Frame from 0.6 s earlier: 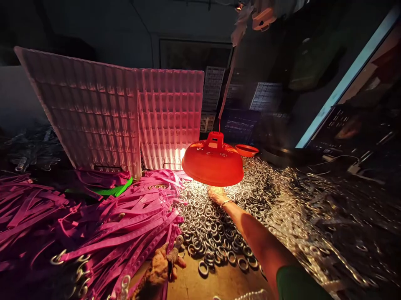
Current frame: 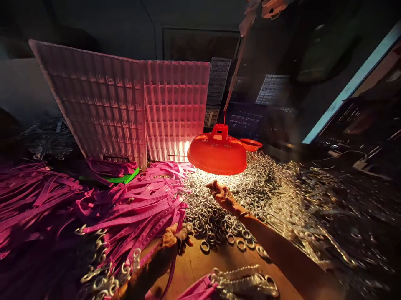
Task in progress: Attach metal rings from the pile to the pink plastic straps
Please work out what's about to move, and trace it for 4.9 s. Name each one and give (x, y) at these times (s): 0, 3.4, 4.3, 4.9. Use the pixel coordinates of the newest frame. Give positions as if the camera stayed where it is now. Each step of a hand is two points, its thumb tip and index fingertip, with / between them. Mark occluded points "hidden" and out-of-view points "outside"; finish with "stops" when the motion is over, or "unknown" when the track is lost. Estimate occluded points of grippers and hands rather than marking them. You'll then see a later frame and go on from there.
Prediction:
pink plastic strap: hidden outside outside (201, 294)
metal ring: hidden (212, 288) outside (216, 286)

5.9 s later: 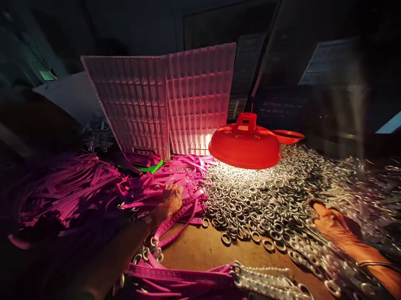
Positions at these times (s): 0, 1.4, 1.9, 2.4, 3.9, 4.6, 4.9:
pink plastic strap: (170, 220) hidden (194, 218) (196, 225) (191, 211) (198, 218) (197, 222)
metal ring: hidden hidden (223, 186) (207, 216) (199, 213) (205, 223) (207, 221)
right hand: (312, 208)/(314, 216) (233, 178)/(226, 175) (226, 194)/(222, 193) (208, 221)/(207, 218) (223, 194)/(221, 196) (212, 212)/(212, 216) (208, 213)/(210, 218)

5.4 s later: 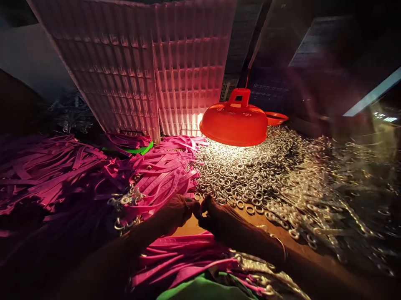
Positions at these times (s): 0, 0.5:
pink plastic strap: (189, 202) (208, 253)
metal ring: (200, 207) (216, 249)
left hand: (202, 204)/(194, 213) (212, 257)/(213, 273)
right hand: (203, 221)/(201, 211) (211, 264)/(207, 254)

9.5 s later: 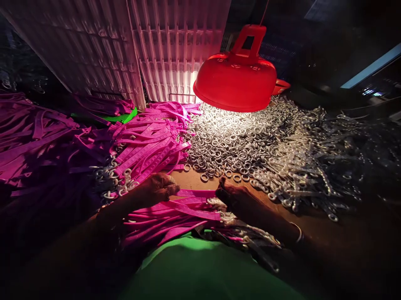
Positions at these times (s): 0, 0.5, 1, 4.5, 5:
pink plastic strap: (193, 194) (178, 210) hidden hidden hidden
pink plastic strap: hidden hidden hidden (188, 157) (190, 165)
left hand: (181, 189)/(173, 198) (165, 212)/(164, 214) (159, 220)/(164, 217) (187, 165)/(193, 155) (199, 173)/(194, 176)
right hand: (216, 195)/(218, 201) (197, 207)/(190, 201) (165, 176)/(151, 173) (209, 153)/(198, 156) (221, 129)/(216, 128)

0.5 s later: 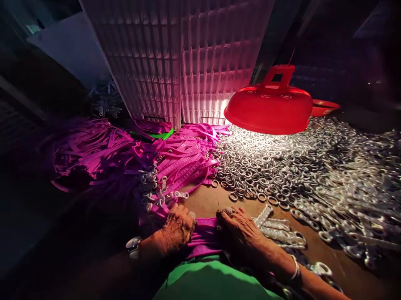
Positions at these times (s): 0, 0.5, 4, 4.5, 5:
pink plastic strap: hidden hidden (220, 171) (221, 178) (215, 178)
left hand: (193, 221)/(192, 224) (187, 229)/(191, 228) (219, 178)/(225, 170) (231, 187)/(225, 190) (223, 186)/(219, 186)
right hand: (226, 225)/(218, 217) (195, 188)/(184, 182) (241, 170)/(229, 171) (254, 149)/(248, 148) (252, 148)/(246, 145)

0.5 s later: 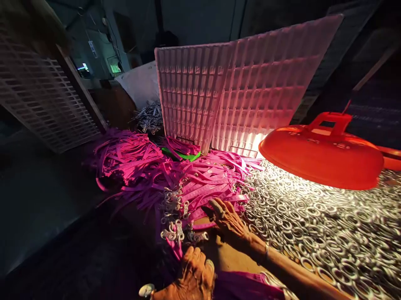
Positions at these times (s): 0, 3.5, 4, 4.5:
pink plastic strap: hidden (252, 212) (253, 222) (242, 218)
left hand: (202, 271)/(207, 272) (251, 221)/(258, 213) (266, 237)/(256, 237) (252, 231)/(247, 229)
right hand: (217, 222)/(206, 211) (280, 219)/(263, 216) (294, 195)/(286, 191) (291, 192)/(283, 187)

